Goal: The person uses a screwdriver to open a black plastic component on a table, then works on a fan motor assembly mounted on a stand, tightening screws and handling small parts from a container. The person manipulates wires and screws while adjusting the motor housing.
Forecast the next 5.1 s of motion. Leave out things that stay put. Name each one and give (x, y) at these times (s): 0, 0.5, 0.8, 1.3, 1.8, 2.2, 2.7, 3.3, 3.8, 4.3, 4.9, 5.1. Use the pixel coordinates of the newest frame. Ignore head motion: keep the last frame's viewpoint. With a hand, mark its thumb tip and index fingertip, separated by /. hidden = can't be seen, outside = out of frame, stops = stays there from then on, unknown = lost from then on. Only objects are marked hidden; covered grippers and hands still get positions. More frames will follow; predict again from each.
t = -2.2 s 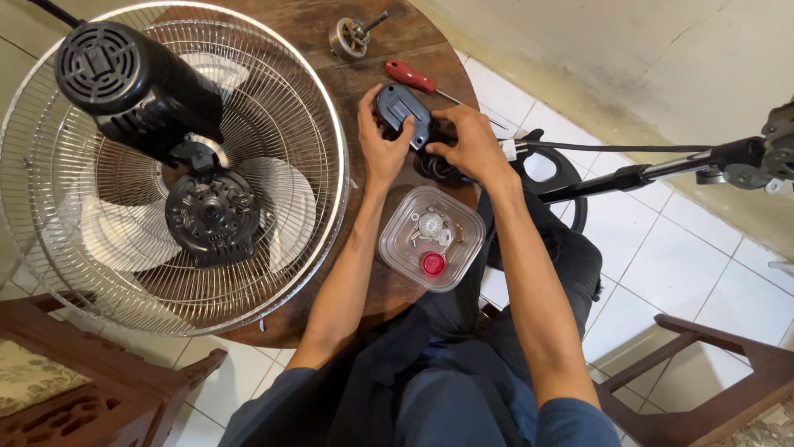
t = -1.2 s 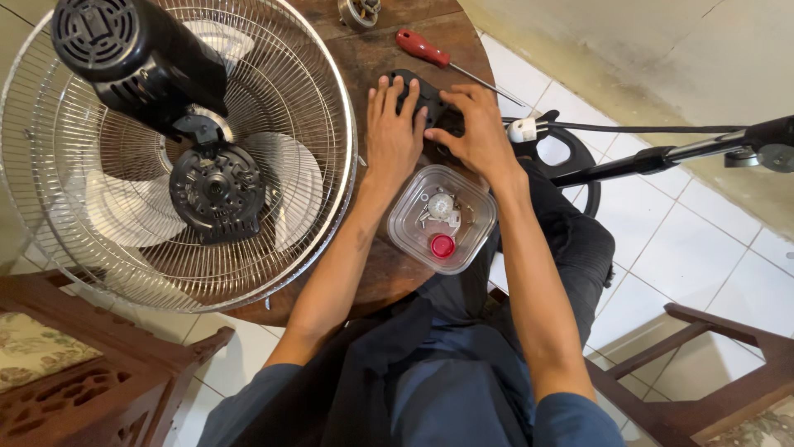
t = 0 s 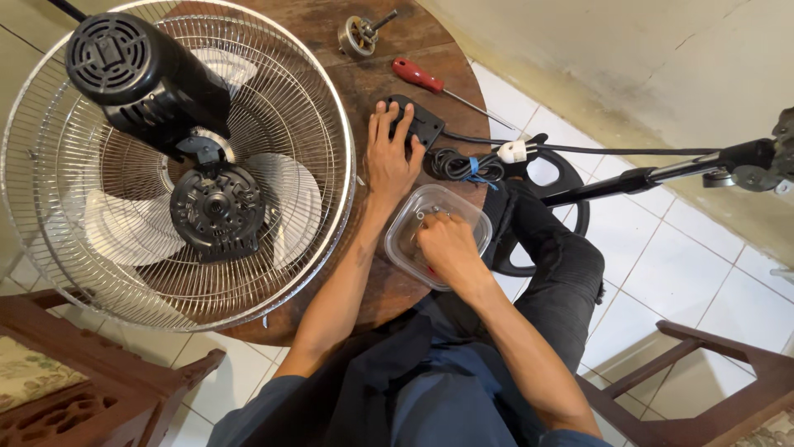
red-handled screwdriver: (440, 88) (440, 88) (440, 88) (440, 88) (440, 88) (424, 86) (485, 69) (462, 78) (449, 75) (450, 69) (457, 79) (465, 81)
left hand: (414, 138)/(409, 106) (417, 133)/(409, 109) (414, 133)/(408, 111) (417, 136)/(417, 114) (416, 136)/(418, 114) (419, 143)/(420, 119) (419, 142)/(420, 116) (420, 141)/(420, 114) (416, 141)/(424, 119) stops
right hand: (427, 242)/(427, 240) (422, 244)/(423, 235) (444, 150)/(441, 143) (433, 131)/(429, 124) (453, 107)/(444, 93) (420, 99)/(423, 71) (479, 80)/(498, 54) (459, 86)/(481, 55) (440, 83)/(472, 21) (446, 57)/outside (471, 57)/(480, 17) (463, 54)/(492, 46)

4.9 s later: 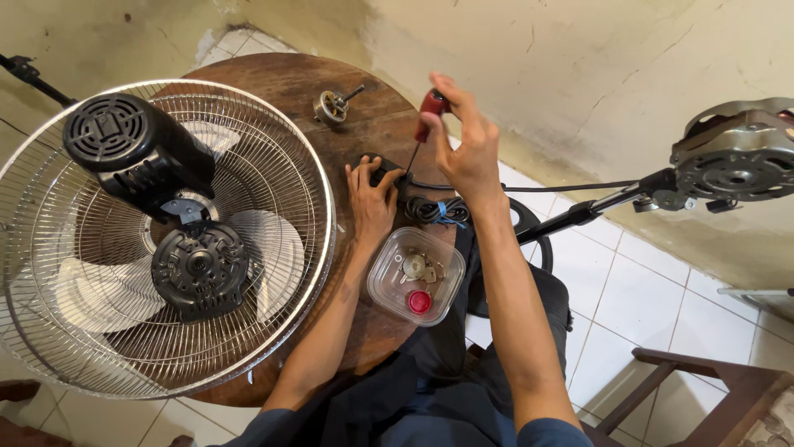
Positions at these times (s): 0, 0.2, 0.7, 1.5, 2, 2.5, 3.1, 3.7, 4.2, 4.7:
right hand: (434, 112)/(438, 82) (428, 110)/(450, 103) (425, 111)/(420, 86) (441, 105)/(447, 69) (433, 111)/(437, 78) (420, 109)/(434, 96) (412, 109)/(422, 97) (407, 112)/(407, 95) (419, 119)/(436, 110) (414, 116)/(427, 114)

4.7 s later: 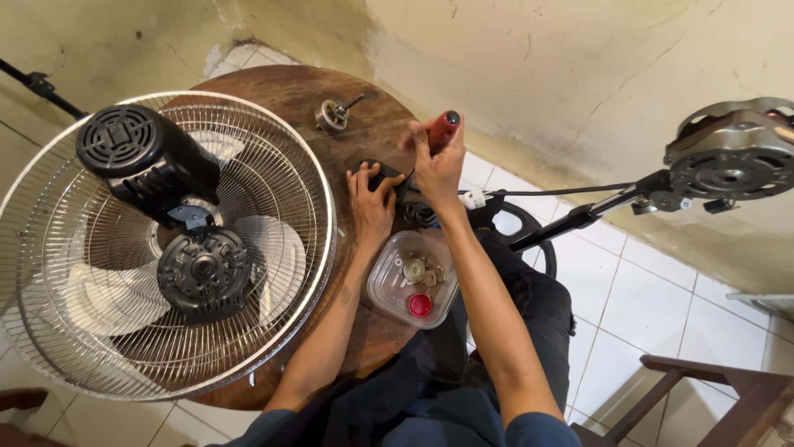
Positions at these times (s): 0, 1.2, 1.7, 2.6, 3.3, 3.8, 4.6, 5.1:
red-handled screwdriver: (434, 142) (424, 135) (423, 137) (428, 137) (429, 131) (409, 129) (420, 151) (414, 143)
right hand: (413, 125)/(427, 122) (402, 140)/(428, 130) (403, 141)/(427, 132) (411, 145)/(417, 119) (407, 125)/(426, 102) (386, 136)/(403, 105) (395, 161)/(411, 120) (398, 150)/(408, 128)

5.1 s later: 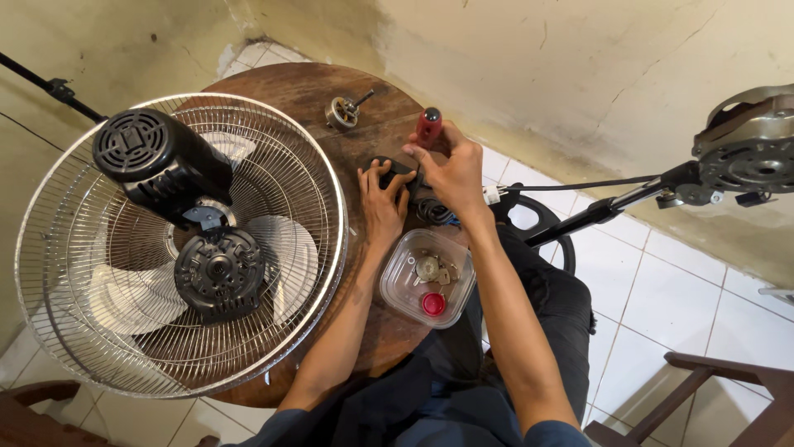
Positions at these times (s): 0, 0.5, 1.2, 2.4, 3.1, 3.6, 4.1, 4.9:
red-handled screwdriver: (424, 140) (436, 133) (465, 147) (473, 275) (475, 267) (457, 200) (443, 194) (453, 130)
left hand: (405, 190)/(410, 173) (403, 189)/(410, 172) (406, 189)/(412, 173) (408, 190)/(411, 179) (398, 190)/(407, 178) (400, 177)/(395, 166) stops
right hand: (408, 147)/(418, 124) (414, 137)/(422, 115) (440, 157)/(449, 135) (437, 275)/(439, 282) (429, 275)/(438, 283) (443, 200)/(437, 194) (426, 193)/(421, 185) (438, 138)/(446, 117)

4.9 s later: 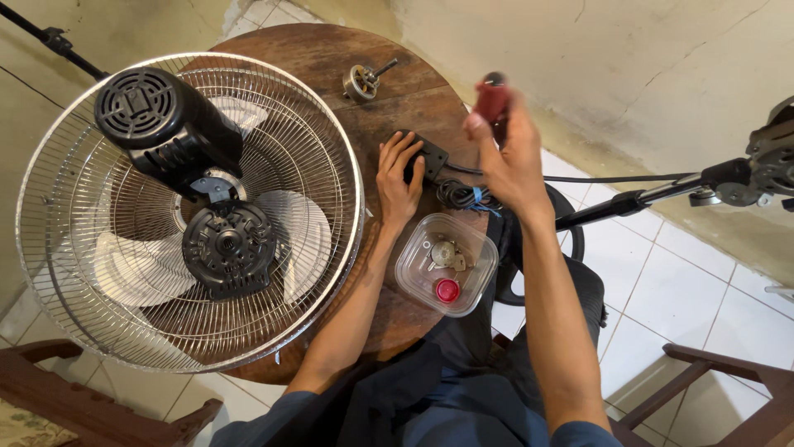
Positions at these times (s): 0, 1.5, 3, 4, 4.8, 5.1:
red-handled screwdriver: (489, 109) (460, 118) (460, 122) (459, 122) (459, 122) (463, 113)
left hand: (419, 157)/(419, 143) (436, 176)/(425, 167) (439, 171)/(428, 162) (437, 169)/(432, 159) stops
right hand: (471, 117)/(481, 95) (435, 111)/(478, 76) (442, 123)/(453, 83) (453, 132)/(469, 86) (442, 128)/(474, 82) (446, 118)/(476, 89)

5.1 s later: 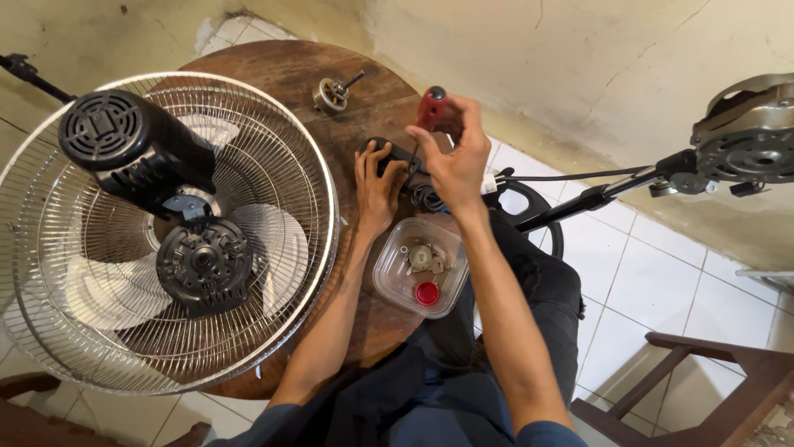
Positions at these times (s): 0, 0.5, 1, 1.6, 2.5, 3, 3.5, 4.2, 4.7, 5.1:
red-handled screwdriver: (424, 123) (424, 130) (422, 155) (433, 147) (437, 141) (429, 134) (411, 145) (430, 136) (426, 139) (437, 138)
left hand: (404, 175)/(403, 166) (406, 178)/(405, 171) (409, 187)/(405, 177) (409, 198)/(408, 171) (415, 195)/(411, 170) (413, 194)/(407, 172) (412, 190)/(403, 171) stops
right hand: (410, 128)/(434, 100) (416, 138)/(426, 109) (408, 169)/(407, 138) (412, 160)/(424, 133) (423, 155)/(429, 137) (420, 151)/(417, 136) (405, 162)/(406, 124) (417, 151)/(416, 124) (409, 146)/(415, 117) (421, 144)/(433, 123)

